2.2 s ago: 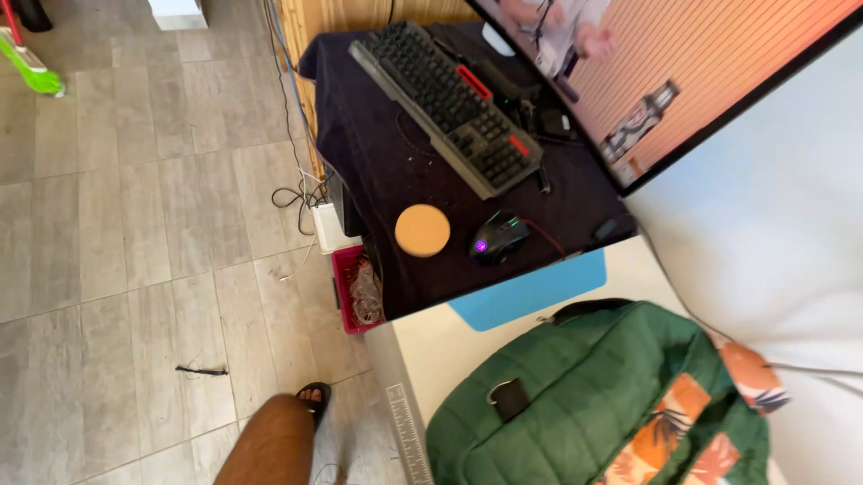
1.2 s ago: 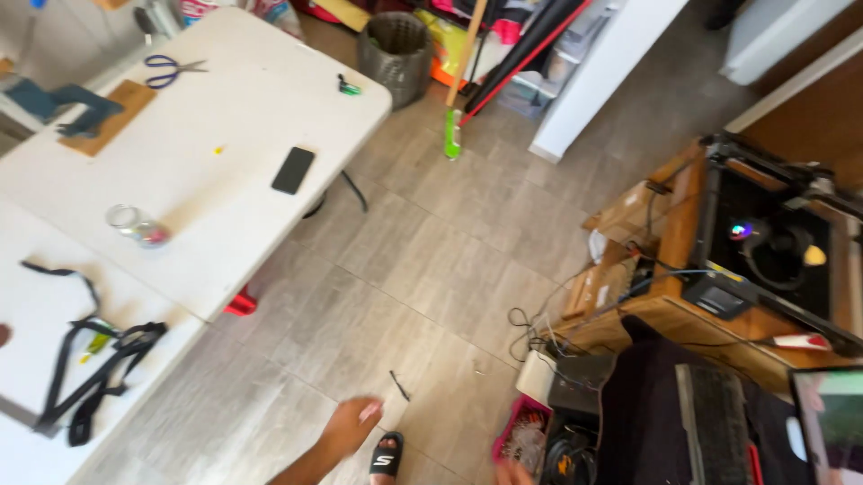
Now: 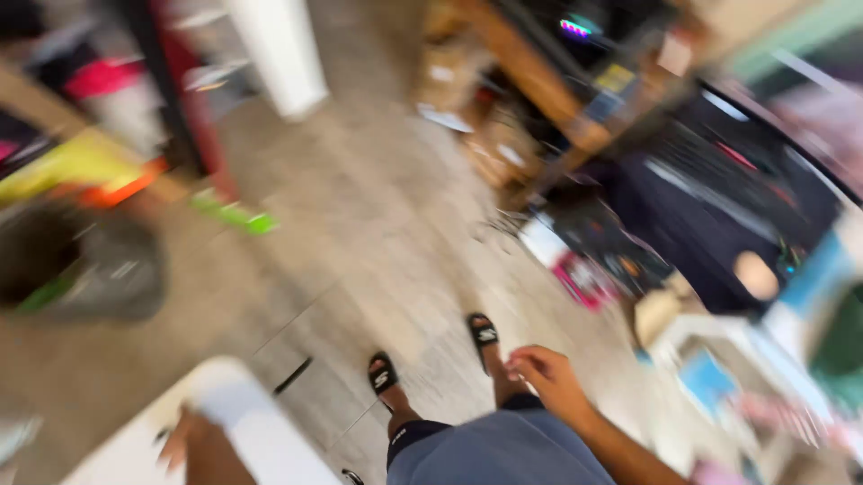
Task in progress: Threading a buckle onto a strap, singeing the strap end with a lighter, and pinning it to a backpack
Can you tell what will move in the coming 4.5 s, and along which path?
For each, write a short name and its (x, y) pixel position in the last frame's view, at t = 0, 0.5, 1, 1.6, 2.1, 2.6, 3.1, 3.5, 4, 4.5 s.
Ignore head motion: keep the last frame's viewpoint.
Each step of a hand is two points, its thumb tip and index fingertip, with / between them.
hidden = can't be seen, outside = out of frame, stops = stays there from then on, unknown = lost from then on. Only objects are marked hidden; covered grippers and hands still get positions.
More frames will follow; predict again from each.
black and green lighter: (164, 436) (410, 330) outside outside outside outside outside outside outside outside
left hand: (221, 339)/(190, 362) (440, 340)/(426, 310) outside (766, 427)/(748, 393) outside outside outside outside outside outside
right hand: (511, 357)/(505, 357) (557, 437)/(550, 427) outside outside outside outside outside outside outside outside

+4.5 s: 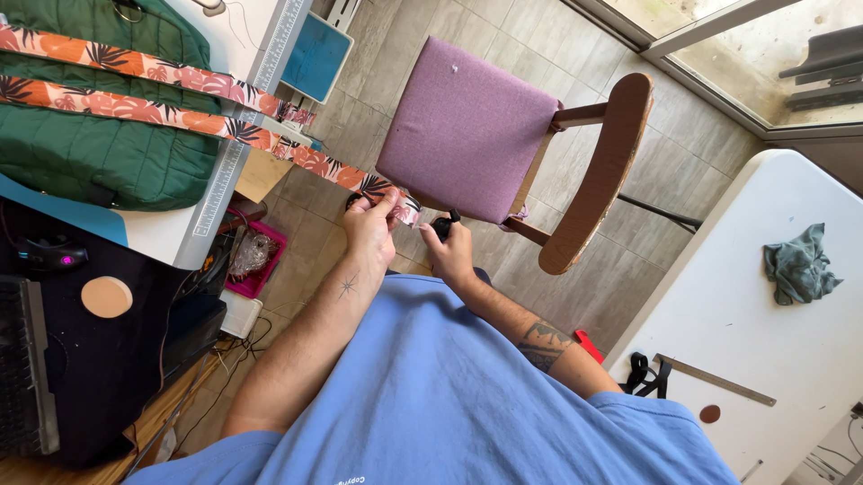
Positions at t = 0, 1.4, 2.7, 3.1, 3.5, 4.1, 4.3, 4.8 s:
black and green lighter: (444, 226) (426, 215) (422, 216) (419, 220) (470, 213) (500, 226) (505, 238) (499, 264)
orange floral strap: (209, 124) (221, 123) (212, 124) (209, 124) (179, 122) (172, 109) (140, 113) (140, 113)
left hand: (397, 185)/(390, 193) (393, 177)/(389, 183) (389, 175)/(383, 183) (388, 175)/(382, 182) (394, 178)/(387, 187) (337, 201)/(322, 211) (331, 164)/(302, 157) (333, 110)/(329, 109)
right hand: (422, 226)/(431, 233) (408, 217)/(414, 225) (401, 218)/(412, 224) (399, 218)/(409, 225) (454, 204)/(449, 223) (489, 219)/(483, 240) (496, 226)/(488, 246) (489, 255)/(481, 274)

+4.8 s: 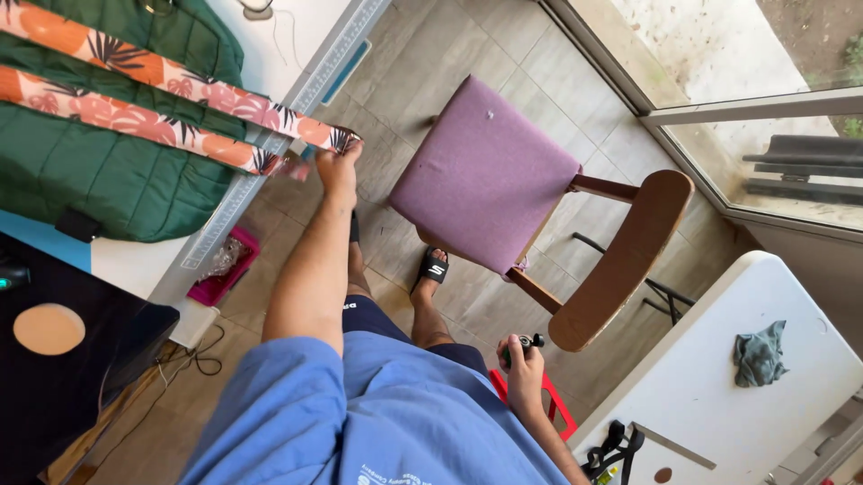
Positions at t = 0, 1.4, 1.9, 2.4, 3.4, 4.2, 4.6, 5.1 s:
black and green lighter: (523, 346) (484, 278) (476, 277) (463, 285) (472, 274) (464, 287) (497, 301) (533, 332)
orange floral strap: (182, 84) (290, 141) (287, 140) (281, 135) (266, 127) (264, 124) (224, 100) (156, 69)
left hand: (359, 144)/(354, 142) (447, 241)/(434, 247) (451, 239)/(434, 248) (446, 236)/(429, 247) (442, 238)/(426, 248) (441, 237)/(425, 247) (397, 236)/(386, 238) (358, 280)/(345, 267)
right hand: (513, 335)/(503, 353) (468, 277)/(475, 278) (459, 278)/(467, 279) (446, 285)/(455, 289) (457, 270)/(463, 280) (447, 285)/(457, 290) (489, 294)/(487, 308) (518, 323)/(515, 343)

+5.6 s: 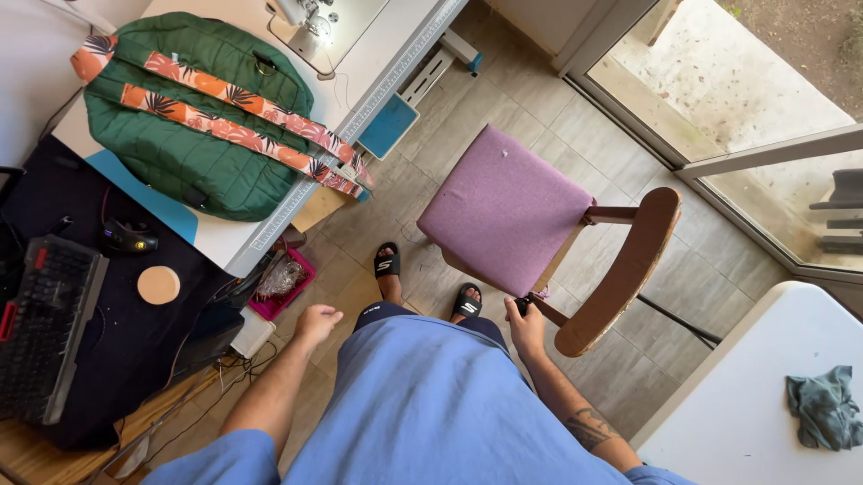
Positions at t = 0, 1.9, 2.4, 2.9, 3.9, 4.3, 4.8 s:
green quilted backpack: (198, 116) (198, 116) (198, 116) (198, 116) (198, 116) (198, 116) (203, 147)
orange floral strap: (259, 106) (259, 106) (259, 106) (259, 106) (263, 111) (196, 73) (210, 79)
left hand: (344, 315)/(334, 312) (385, 347)/(377, 334) (343, 319)/(338, 311) (282, 300)/(277, 296) (344, 163)/(338, 160) (278, 117)/(261, 114) (228, 168)/(198, 144)

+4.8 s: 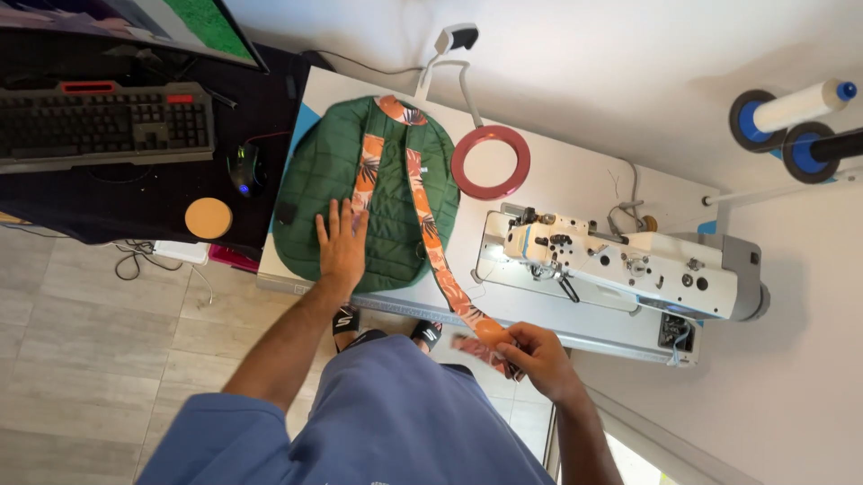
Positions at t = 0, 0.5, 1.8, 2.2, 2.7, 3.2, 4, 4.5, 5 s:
orange floral strap: (442, 269) (414, 254) (400, 280) (391, 282) (390, 243) (394, 237) (395, 248) (378, 251) (368, 254)
left hand: (360, 244)/(369, 213) (467, 307)/(460, 300) (398, 311)/(382, 307) (403, 312)/(400, 306) (417, 257)/(406, 255) (429, 255)/(419, 252) (427, 268)/(421, 264) (417, 267)/(409, 266) (385, 262)/(388, 253)
right hand: (497, 346)/(495, 350) (501, 361)/(501, 343) (524, 357)/(557, 347) (479, 340)/(481, 325) (486, 307)/(478, 313) (487, 294)/(482, 301) (437, 275)/(439, 285) (427, 268)/(428, 279) (422, 253)/(431, 253)

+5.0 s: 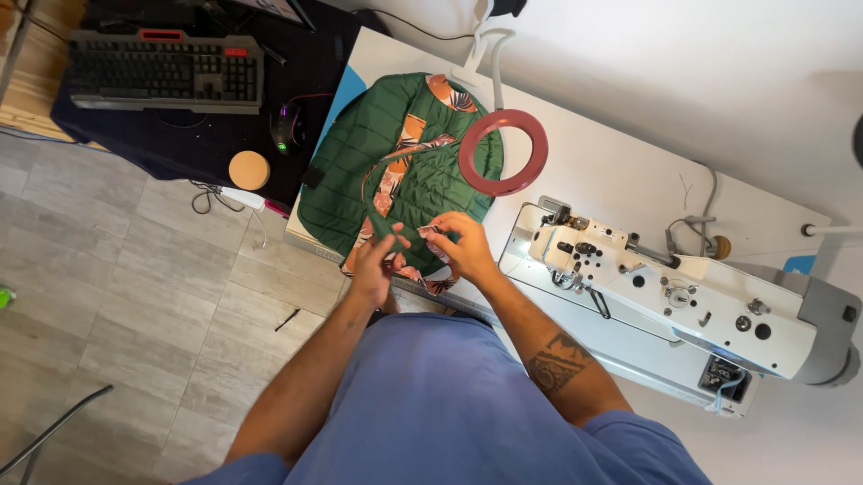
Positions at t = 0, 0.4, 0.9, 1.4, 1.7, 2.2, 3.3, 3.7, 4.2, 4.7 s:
orange floral strap: (380, 226) (362, 239) (353, 246) (367, 247) (364, 224) (362, 228) (376, 226) (368, 227) (359, 233) (373, 234)
left hand: (394, 237)/(401, 228) (356, 245)/(373, 241) (354, 268)/(350, 253) (350, 270)/(356, 264) (356, 263)/(355, 246) (362, 265)/(333, 223) (396, 287)/(359, 257) (417, 288)/(396, 272) (391, 287)/(366, 267) (383, 290)/(376, 276)
right hand: (428, 234)/(438, 236) (425, 226)/(433, 233) (414, 236)/(421, 242) (423, 239)/(426, 244) (429, 235)/(432, 238) (411, 244)/(415, 247) (364, 252)/(368, 255) (354, 246)/(362, 252) (350, 263)/(359, 266) (379, 270)/(384, 265)

